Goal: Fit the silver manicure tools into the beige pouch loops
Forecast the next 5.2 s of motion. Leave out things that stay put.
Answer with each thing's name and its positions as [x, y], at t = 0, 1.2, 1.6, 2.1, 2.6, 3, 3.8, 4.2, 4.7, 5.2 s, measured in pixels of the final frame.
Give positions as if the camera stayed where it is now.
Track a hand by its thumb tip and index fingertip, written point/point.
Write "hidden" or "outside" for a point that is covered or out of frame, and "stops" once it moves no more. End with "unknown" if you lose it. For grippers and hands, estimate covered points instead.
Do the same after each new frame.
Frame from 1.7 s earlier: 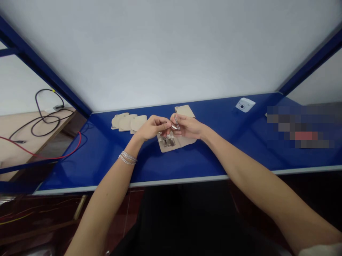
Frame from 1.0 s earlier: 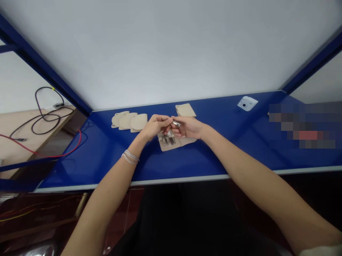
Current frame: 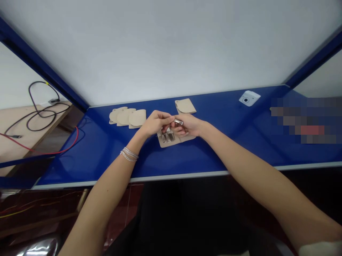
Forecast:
left hand: [178, 118]/[172, 127] [173, 113]/[169, 122] [173, 114]/[170, 123] [174, 114]/[171, 123] [173, 114]/[171, 122] [176, 117]/[173, 125] stops
right hand: [170, 119]/[175, 124] [172, 117]/[179, 119] [172, 117]/[178, 119] [172, 117]/[177, 120] [172, 110]/[173, 121] [172, 114]/[176, 122] [172, 119]/[177, 124] [173, 120]/[178, 124] [171, 116]/[178, 123] [173, 104]/[172, 119]

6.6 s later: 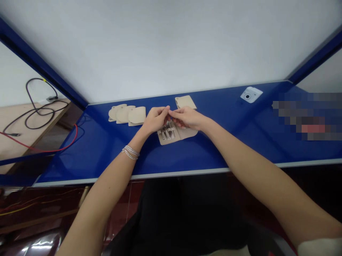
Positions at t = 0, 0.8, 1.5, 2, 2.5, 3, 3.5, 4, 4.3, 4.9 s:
left hand: [172, 104]/[169, 120] [170, 102]/[168, 120] [169, 101]/[169, 116] [166, 98]/[169, 113] [159, 95]/[163, 109] [160, 96]/[164, 110] [161, 99]/[162, 112] stops

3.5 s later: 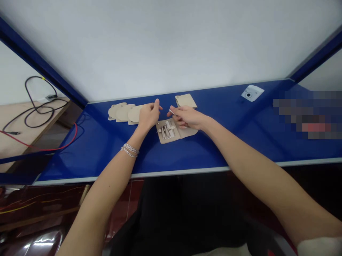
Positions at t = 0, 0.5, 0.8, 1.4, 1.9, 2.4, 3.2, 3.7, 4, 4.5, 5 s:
left hand: [161, 98]/[163, 111] [161, 98]/[163, 112] [161, 98]/[163, 112] [162, 98]/[163, 112] [162, 99]/[164, 112] [162, 99]/[163, 113] [160, 106]/[164, 114] [159, 110]/[162, 116] [160, 110]/[163, 115] [169, 112]/[171, 110] [171, 111]/[172, 109]

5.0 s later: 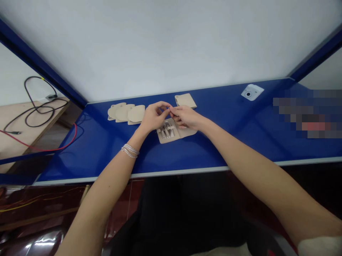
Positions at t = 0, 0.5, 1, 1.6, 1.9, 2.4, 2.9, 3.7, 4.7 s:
right hand: [167, 107]/[173, 116] [167, 105]/[170, 117] [169, 108]/[170, 115] [169, 111]/[170, 112] stops

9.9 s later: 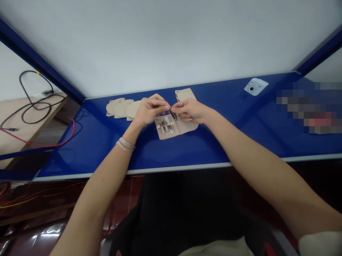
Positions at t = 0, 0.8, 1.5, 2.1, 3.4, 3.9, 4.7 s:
silver nail clipper: [174, 114] [170, 114] hidden hidden [168, 116] [167, 116] [167, 119]

